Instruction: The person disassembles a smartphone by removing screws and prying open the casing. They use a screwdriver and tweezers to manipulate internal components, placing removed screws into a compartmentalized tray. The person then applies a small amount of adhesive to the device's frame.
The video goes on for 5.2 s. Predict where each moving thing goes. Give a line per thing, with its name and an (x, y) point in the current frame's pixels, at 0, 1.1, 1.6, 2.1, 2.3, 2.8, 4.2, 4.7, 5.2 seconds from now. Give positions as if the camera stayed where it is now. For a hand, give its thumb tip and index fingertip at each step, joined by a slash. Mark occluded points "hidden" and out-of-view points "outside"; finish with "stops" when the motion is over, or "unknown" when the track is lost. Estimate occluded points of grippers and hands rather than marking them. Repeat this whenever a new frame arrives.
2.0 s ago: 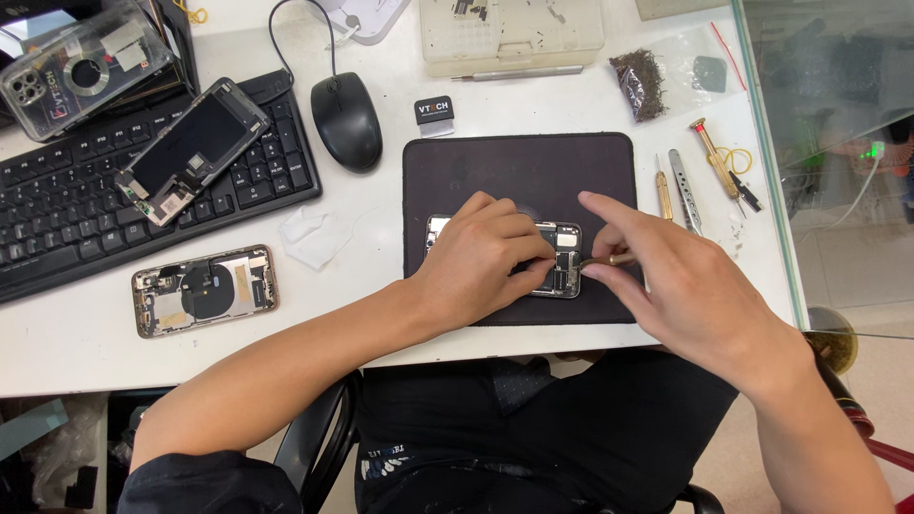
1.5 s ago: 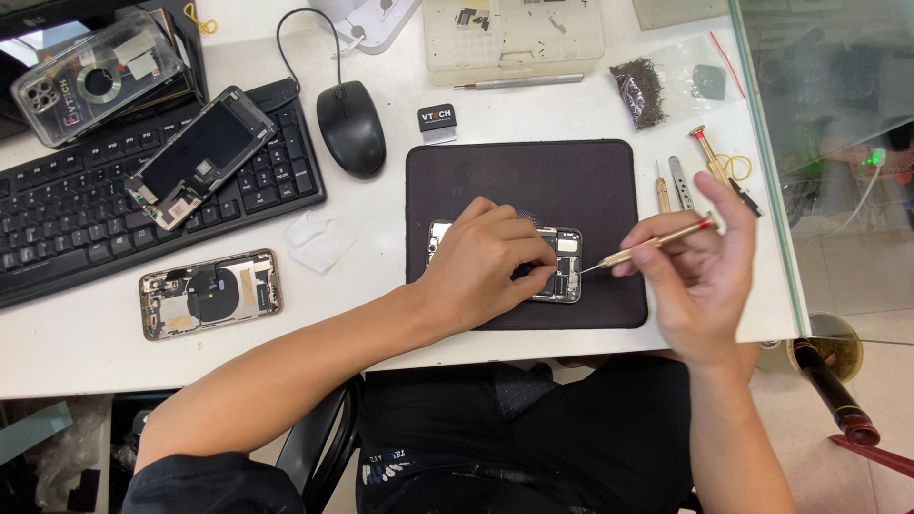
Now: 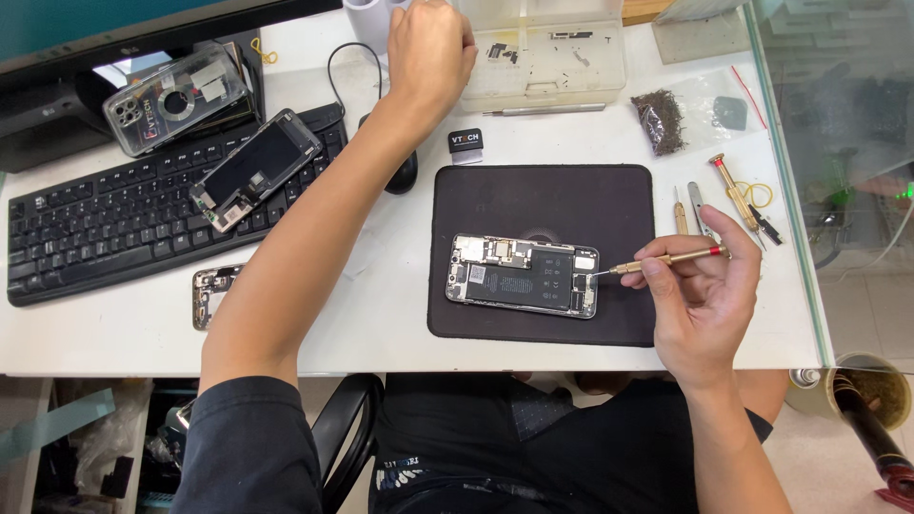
small black phone component: (576, 300) (576, 300) (576, 300) (576, 300) (576, 300) (576, 300) (576, 300) (523, 169) (474, 45)
left hand: (464, 49)/(464, 48) (508, 201)/(508, 190) (544, 325)/(566, 250) (559, 328)/(578, 275) (560, 329)/(574, 284) (563, 327)/(575, 283) (567, 325)/(581, 275) (581, 300)/(579, 274) (474, 60)/(474, 39)
right hand: (650, 258)/(702, 212) (658, 259)/(711, 222) (647, 258)/(693, 212) (653, 250)/(692, 208) (646, 253)/(682, 213) (650, 252)/(684, 213) (650, 249)/(672, 215) (648, 249)/(673, 213) (660, 245)/(687, 213)

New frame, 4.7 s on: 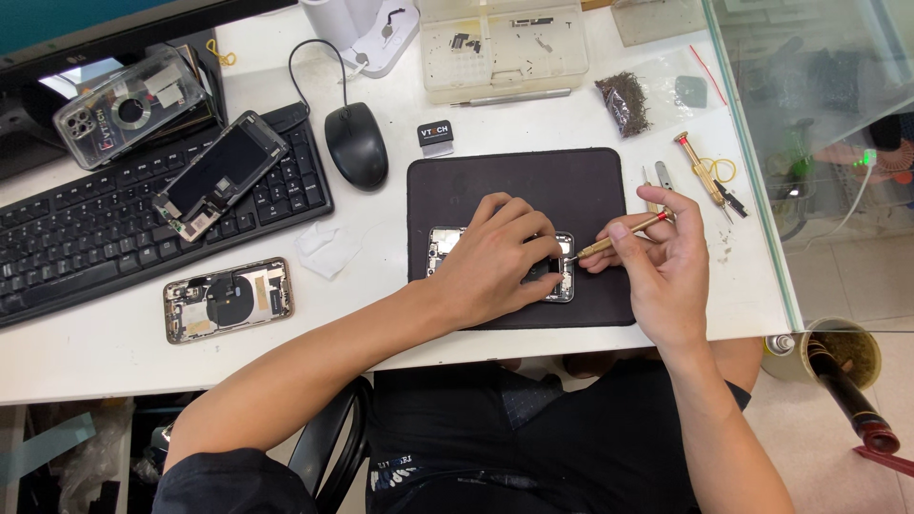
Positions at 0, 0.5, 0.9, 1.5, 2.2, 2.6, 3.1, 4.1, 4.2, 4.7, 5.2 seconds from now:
gold screwdriver with red cap: (623, 234) (629, 233) (627, 234) (626, 236) (628, 232) (635, 239) (640, 258) (576, 278) (577, 278) (570, 282) (567, 257)
small black phone component: (494, 161) (434, 35) (444, 23) (439, 36) (431, 60) stops
left hand: (556, 282)/(554, 257) (436, 50)/(434, 28) (427, 25)/(447, 15) (431, 47)/(441, 31) (428, 67)/(426, 48) (476, 242)/(480, 194) (493, 311)/(508, 224) (497, 310)/(511, 224) (498, 309)/(509, 223) (497, 314)/(508, 219) (509, 304)/(495, 188)
right hand: (618, 227)/(640, 191) (629, 223)/(653, 191) (625, 223)/(652, 188) (625, 226)/(653, 190) (625, 222)/(653, 186) (635, 227)/(666, 189) (638, 232)/(649, 190) (565, 286)/(564, 270) (568, 286)/(565, 271) (559, 289)/(568, 272) (545, 249)/(548, 233)

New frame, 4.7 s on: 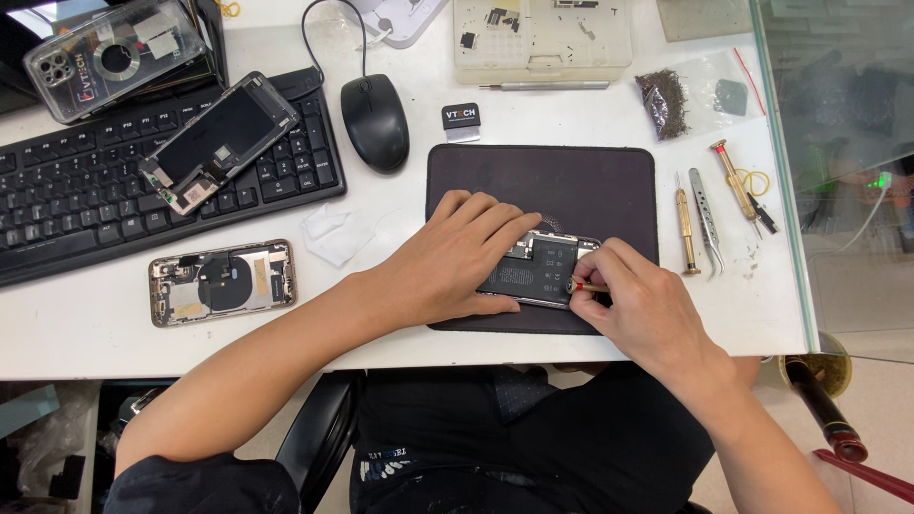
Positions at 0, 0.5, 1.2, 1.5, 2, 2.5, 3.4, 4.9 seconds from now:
gold screwdriver with red cap: (588, 287) (593, 264) (524, 236) (502, 230) (501, 230) (549, 240) (522, 237) (575, 185)
left hand: (513, 317)/(534, 219) (527, 307)/(525, 186) (507, 301)/(500, 180) (505, 306)/(500, 180) (504, 306)/(501, 179) (509, 307)/(501, 179) (510, 303)/(502, 179) (506, 314)/(517, 220)
right hand: (576, 293)/(587, 277) (570, 253)/(575, 237) (521, 239)/(533, 229) (533, 253)/(530, 252) (535, 253)/(532, 257) (544, 245)/(549, 217) (535, 244)/(543, 241) (554, 204)/(596, 119)

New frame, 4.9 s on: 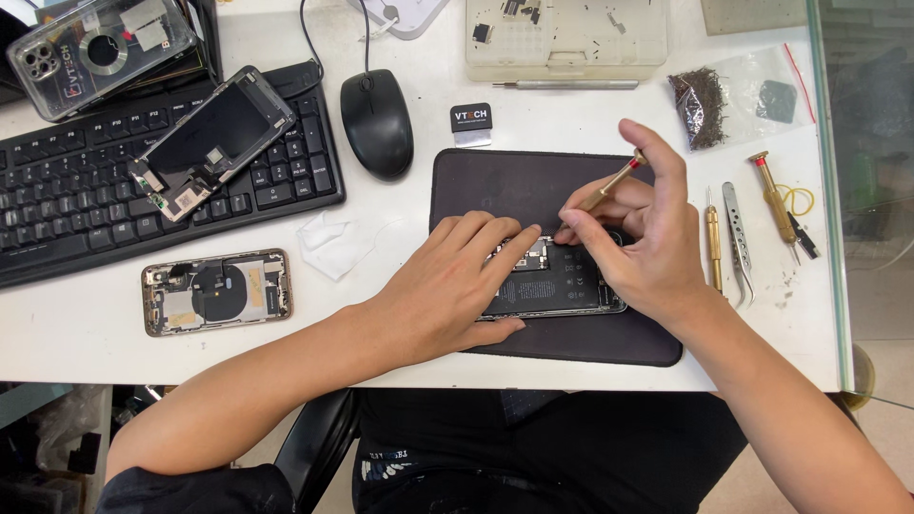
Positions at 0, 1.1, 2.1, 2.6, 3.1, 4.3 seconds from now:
gold screwdriver with red cap: (597, 196) hidden (588, 214) (613, 193) (605, 206) (574, 227)
left hand: (515, 332)/(531, 232) (516, 330)/(528, 213) (535, 319)/(533, 213) (551, 249)/(547, 239) (521, 220)/(519, 211) (521, 230)/(503, 235)
right hand: (573, 215)/(626, 123) (543, 230)/(576, 221) (565, 233)/(553, 157) (601, 209)/(624, 120) (594, 216)/(610, 152) (572, 247)/(541, 203)

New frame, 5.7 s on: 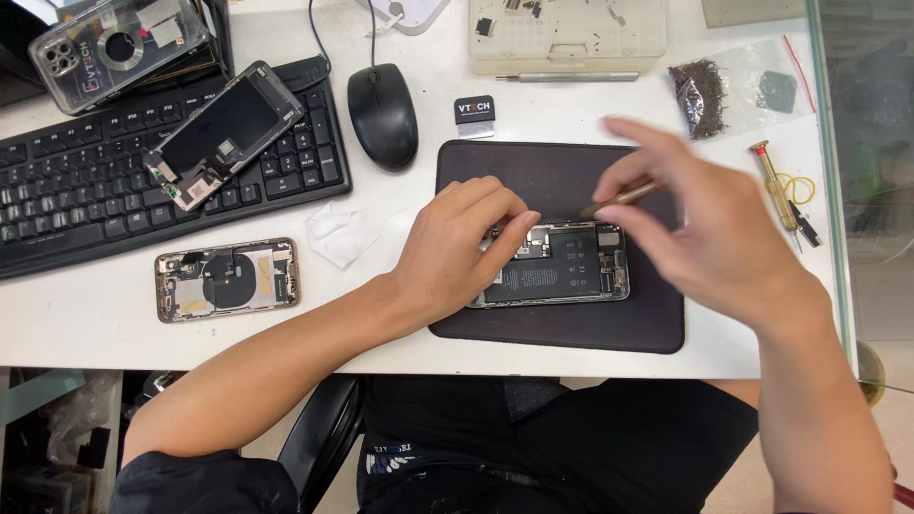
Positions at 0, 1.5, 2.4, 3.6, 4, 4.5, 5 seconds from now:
gold screwdriver with red cap: (623, 198) (643, 202) (607, 215) (649, 205) (636, 205) (681, 175) (682, 160)
left hand: (533, 220)/(519, 227) (538, 241)/(533, 236) (536, 239)/(529, 233) (551, 249)/(549, 240) (553, 249)/(548, 238) (516, 205)/(508, 200) (468, 36)/(461, 37)
right hand: (606, 217)/(605, 131) (628, 202)/(645, 139) (604, 218)/(595, 210) (634, 210)/(670, 116) (617, 211)/(640, 117) (658, 177)/(711, 100) (660, 159)/(716, 92)

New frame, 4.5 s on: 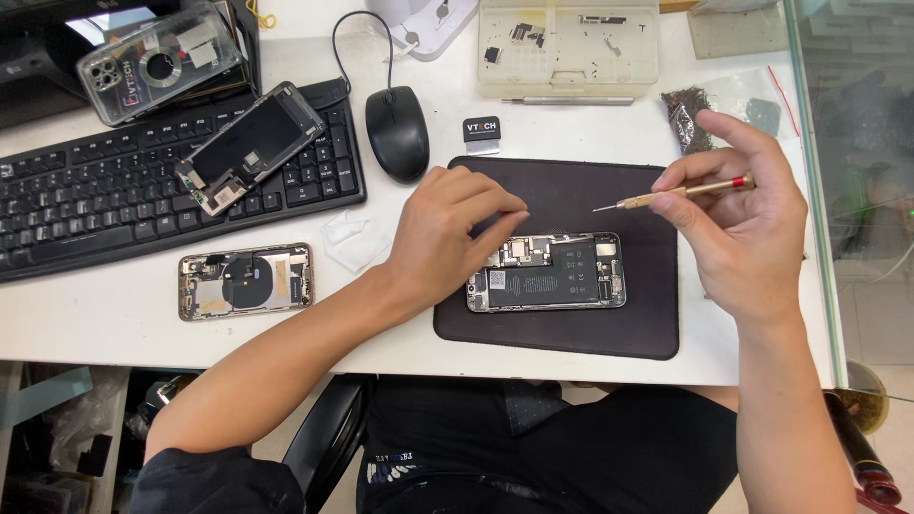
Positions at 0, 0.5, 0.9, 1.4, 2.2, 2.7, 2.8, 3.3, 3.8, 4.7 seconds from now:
gold screwdriver with red cap: (674, 194) (675, 181) (665, 182) (672, 180) (678, 180) (657, 193) (655, 195) (666, 192) (667, 189) (692, 181)
left hand: (521, 219)/(513, 214) (478, 66)/(472, 67) (491, 39)/(489, 40) (565, 30)/(557, 34) (566, 27)/(567, 27) (540, 253)/(542, 235) (549, 255)/(545, 240) (543, 238)/(535, 236) (546, 233)/(540, 228) (552, 23)/(550, 23)
right hand: (654, 196)/(700, 126) (655, 179)/(704, 120) (647, 183)/(701, 109) (654, 179)/(709, 106) (661, 179)/(715, 107) (643, 191)/(678, 123) (642, 188)/(675, 123) (646, 190)/(683, 124) (648, 187)/(687, 120) (678, 173)/(735, 105)

